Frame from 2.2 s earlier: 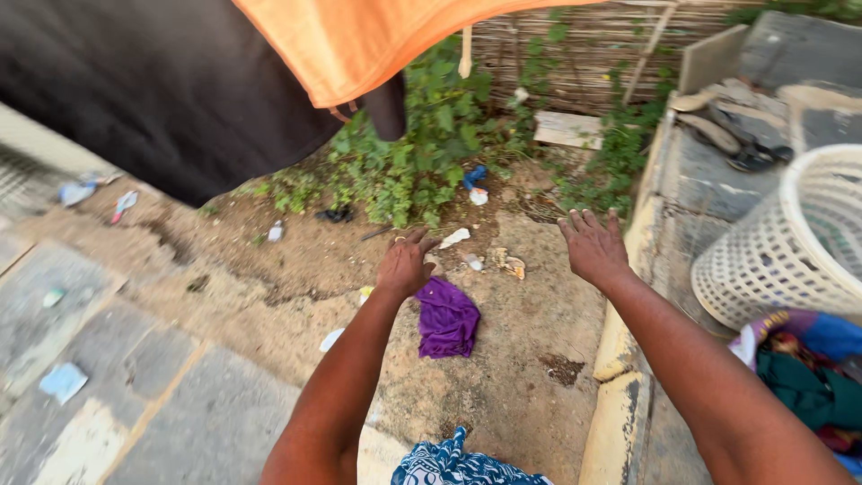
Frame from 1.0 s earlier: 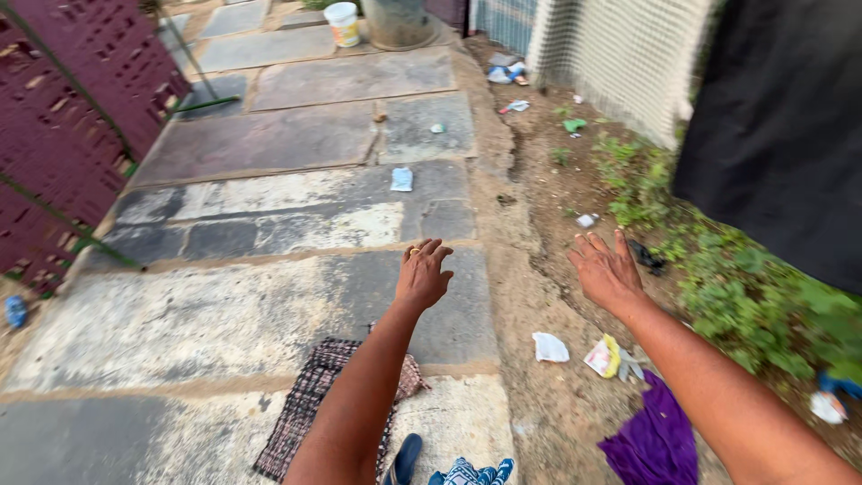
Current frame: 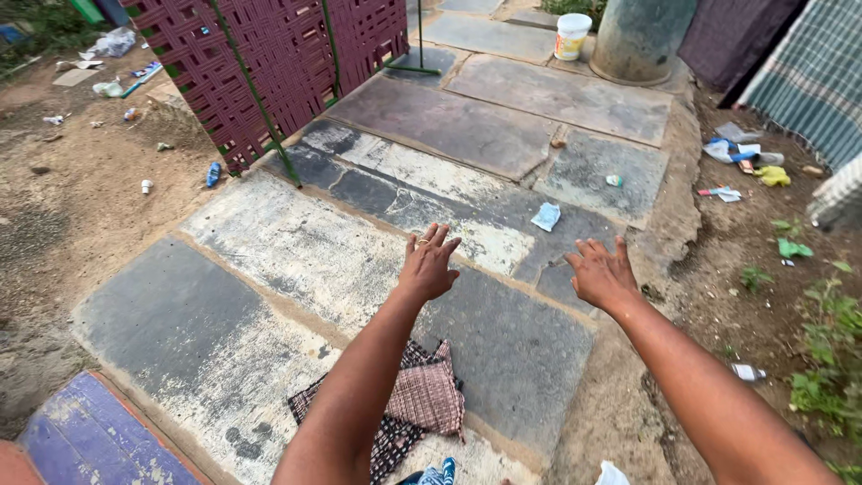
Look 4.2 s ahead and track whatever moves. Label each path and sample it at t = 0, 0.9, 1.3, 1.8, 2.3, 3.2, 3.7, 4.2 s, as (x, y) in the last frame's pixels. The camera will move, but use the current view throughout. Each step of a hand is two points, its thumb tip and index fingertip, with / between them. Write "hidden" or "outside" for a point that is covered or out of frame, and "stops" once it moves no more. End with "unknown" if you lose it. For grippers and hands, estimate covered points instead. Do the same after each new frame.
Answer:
left hand: (458, 275)/(458, 239) (483, 240)/(482, 209) (513, 240)/(516, 209) (551, 228)/(560, 199) (541, 176)/(550, 154) (597, 130)/(594, 127) (636, 81)/(648, 64) (680, 14)/outside
right hand: (576, 280)/(569, 254) (598, 253)/(587, 230) (623, 261)/(617, 239) (674, 274)/(666, 256) (654, 232)/(647, 216) (688, 191)/(698, 186) (720, 130)/(723, 112) (756, 36)/(764, 24)

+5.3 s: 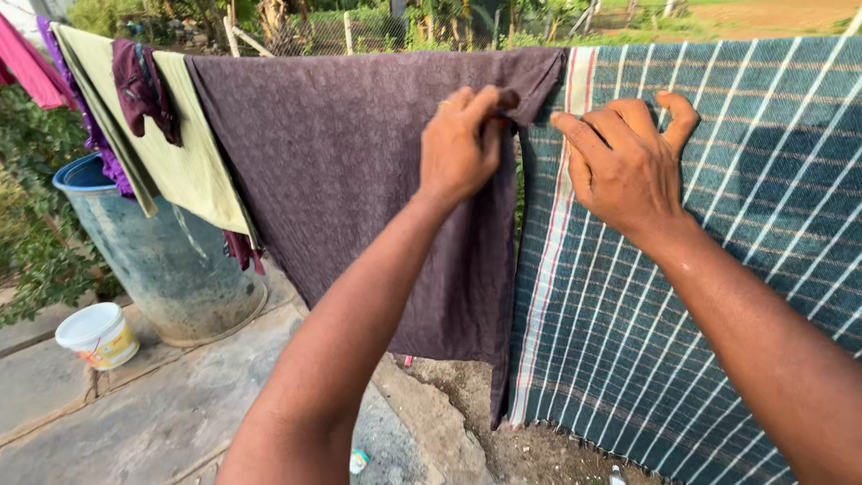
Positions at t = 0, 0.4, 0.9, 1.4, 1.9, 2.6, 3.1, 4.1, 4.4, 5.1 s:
dark purple cloth: (370, 195) (362, 178) (317, 187) (318, 171) (318, 171) (318, 171) (331, 189) (278, 320) stops
teal checked cloth: (680, 263) (635, 247) (573, 233) (615, 279) outside (525, 271) (525, 271) (525, 271) (525, 271) hidden
left hand: (496, 122)/(502, 100) (325, 39)/(330, 30) (371, 20)/(345, 8) (556, 102)/(556, 97) (570, 126)/(559, 130) (442, 119)/(444, 80) (333, 84)/(343, 75) (424, 242)/(434, 208) (469, 287)/(469, 261) (464, 343)/(459, 326)
right hand: (577, 140)/(564, 128) (511, 134)/(515, 107) (543, 127)/(538, 128) (718, 93)/(703, 91) outside (622, 153)/(621, 128) (640, 183)/(636, 163) (575, 258)/(582, 229) (590, 330)/(598, 304) (561, 374)/(565, 357)

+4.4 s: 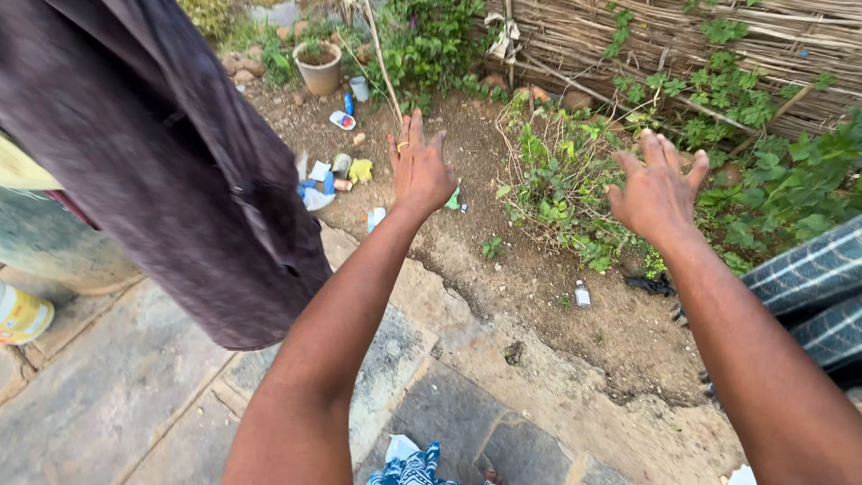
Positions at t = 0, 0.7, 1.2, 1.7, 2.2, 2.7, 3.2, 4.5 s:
left hand: (449, 169)/(441, 132) (445, 227)/(434, 208) (421, 193)/(413, 180) (370, 121)/(360, 108) (277, 83)/(263, 72) (197, 59)/(175, 47) (112, 27)/(90, 14) outside
right hand: (610, 193)/(617, 156) (559, 236)/(559, 216) (506, 194)/(505, 179) (466, 122)/(466, 111) (379, 64)/(377, 56) (307, 33)/(302, 17) (234, 9)/outside outside

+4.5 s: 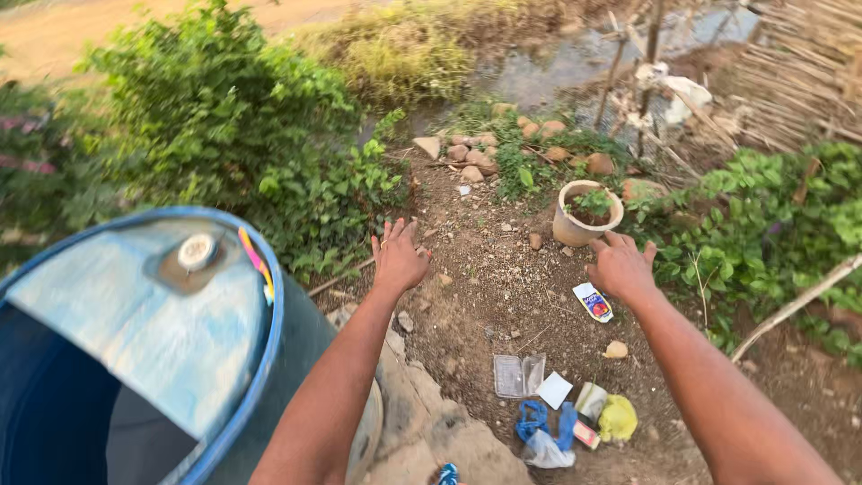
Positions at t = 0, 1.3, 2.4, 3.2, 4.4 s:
left hand: (427, 257)/(412, 226) (470, 157)/(464, 137) (475, 81)/(471, 70) (456, 68)/(452, 59) (474, 78)/(470, 70)
right hand: (590, 272)/(593, 243) (616, 211)/(625, 195) (567, 116)/(573, 106) (527, 78)/(529, 70) (521, 109)/(525, 106)

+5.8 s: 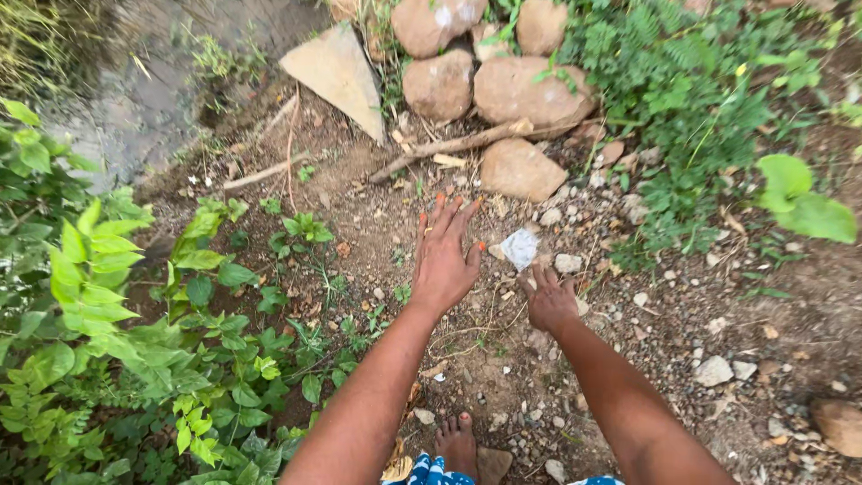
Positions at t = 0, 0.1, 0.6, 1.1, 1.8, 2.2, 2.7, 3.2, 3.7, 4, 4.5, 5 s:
small whitish plastic wrapper: (519, 248) (519, 248) (523, 241) (456, 242) (667, 12) hidden hidden hidden hidden hidden hidden hidden
left hand: (478, 248)/(474, 201) (477, 247)/(472, 202) (480, 253)/(469, 214) (470, 250)/(435, 218) outside unknown
right hand: (537, 300)/(519, 274) (531, 296)/(515, 271) (527, 274)/(525, 257) (502, 310)/(472, 275) unknown

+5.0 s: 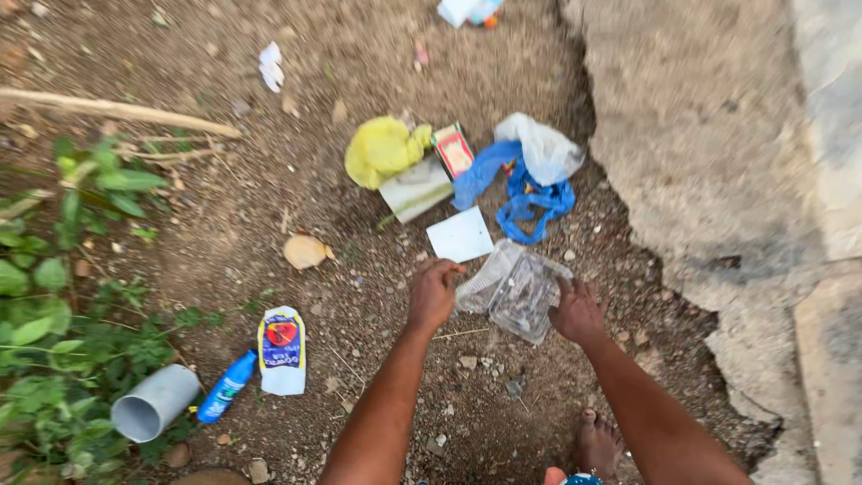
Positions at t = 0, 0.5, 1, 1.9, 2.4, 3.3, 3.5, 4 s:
clear plastic container: (517, 291) (515, 293) (417, 255) (340, 289) (295, 347) (202, 392) (198, 398) (199, 407)
dirty off-white pipe piece: (416, 189) (416, 189) (416, 189) (362, 223) (259, 321) (153, 412) (153, 415) (158, 423)
left hand: (447, 276)/(460, 271) (470, 303)/(481, 279) (414, 269)/(416, 269) (338, 318)/(333, 296) (285, 356)/(294, 341) (191, 429)/(185, 406) (196, 437)/(185, 410) (193, 433)/(189, 417)
right hand: (552, 310)/(561, 276) (540, 302)/(537, 290) (427, 301)/(425, 270) (379, 242)/(377, 240) (280, 337)/(260, 335) (294, 364)/(269, 363) (308, 358)/(308, 350) (288, 376)/(283, 368)

